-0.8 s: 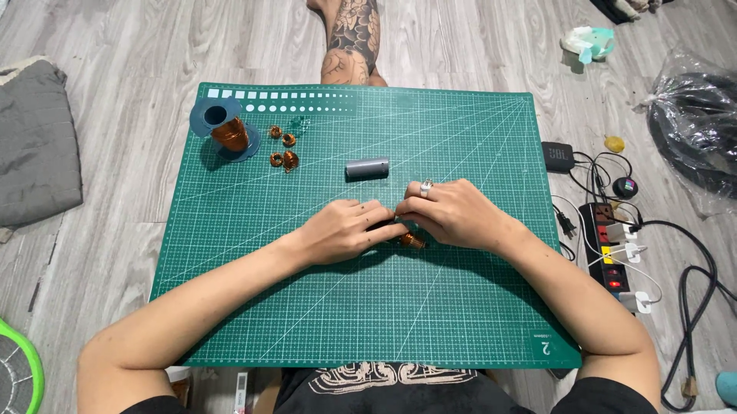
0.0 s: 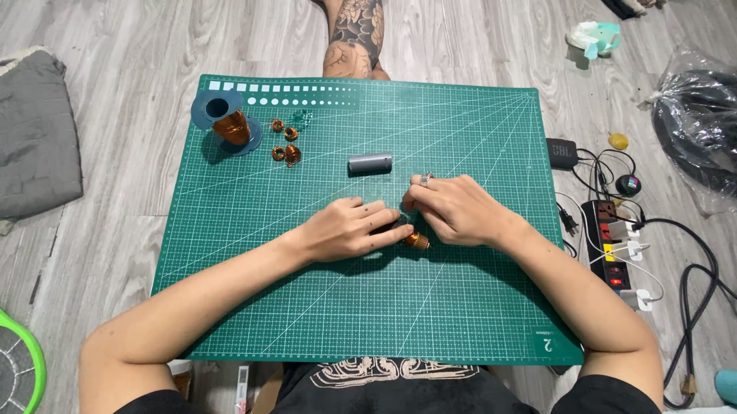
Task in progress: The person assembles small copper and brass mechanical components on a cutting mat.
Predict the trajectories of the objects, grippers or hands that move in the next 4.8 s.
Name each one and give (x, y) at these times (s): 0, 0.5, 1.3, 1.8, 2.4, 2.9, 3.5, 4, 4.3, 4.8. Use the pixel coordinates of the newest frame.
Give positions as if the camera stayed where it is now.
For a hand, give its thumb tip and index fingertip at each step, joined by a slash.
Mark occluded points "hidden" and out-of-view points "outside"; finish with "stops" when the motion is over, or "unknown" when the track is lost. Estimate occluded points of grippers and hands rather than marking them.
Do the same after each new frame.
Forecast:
copper-wound motor rotor: (411, 238) (406, 224) (396, 211) (401, 217) (398, 215) (405, 222) (402, 219) (384, 185) (389, 188) (394, 196)
left hand: (382, 235)/(411, 225) (388, 233)/(403, 211) (387, 227)/(397, 200) (387, 228)/(402, 203) (390, 226)/(401, 201) (391, 234)/(408, 212) (389, 231)/(400, 204) (378, 200)/(376, 169) (377, 204)/(382, 175) (380, 209)/(389, 182)
right hand: (421, 210)/(413, 204) (415, 202)/(407, 195) (412, 215)/(409, 214) (408, 197)/(400, 188) (406, 223)/(409, 215) (421, 206)/(415, 200) (415, 189)/(408, 184) (412, 220)/(396, 217) (403, 235)/(397, 226) (399, 237)/(403, 228)

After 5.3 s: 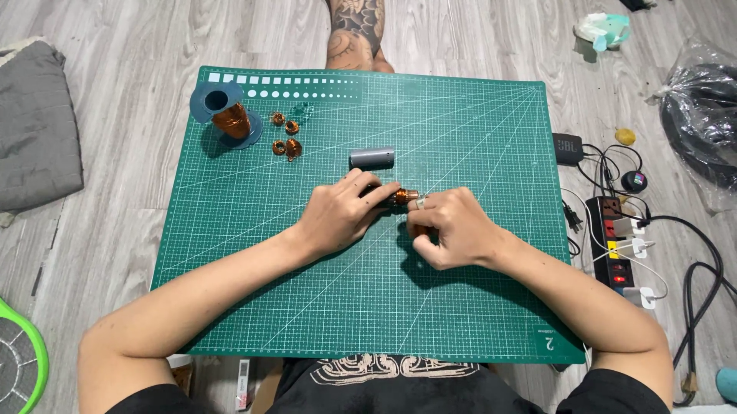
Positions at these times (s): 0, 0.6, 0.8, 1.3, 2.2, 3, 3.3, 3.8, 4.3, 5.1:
copper-wound motor rotor: (398, 197) (400, 198) (400, 198) (398, 196) (408, 226) (388, 189) (395, 191) (407, 224) (393, 197) (409, 229)
small copper wire bundle: (421, 230) (418, 223) (418, 223) (414, 222) (428, 180) hidden hidden hidden hidden hidden
left hand: (384, 210)/(396, 183) (384, 210)/(397, 183) (385, 209)/(398, 182) (382, 209)/(395, 181) (384, 223)/(412, 211) (381, 206)/(384, 173) (379, 206)/(392, 178) (383, 221)/(408, 211) (379, 214)/(389, 182) (384, 228)/(407, 217)
right hand: (422, 235)/(425, 234) (415, 228)/(416, 229) (416, 228)/(416, 228) (417, 229)/(412, 226) (412, 190)/(417, 198) (409, 206)/(401, 198) (404, 223)/(403, 219) (410, 197)/(406, 190) (406, 209)/(400, 199) (421, 198)/(422, 214)

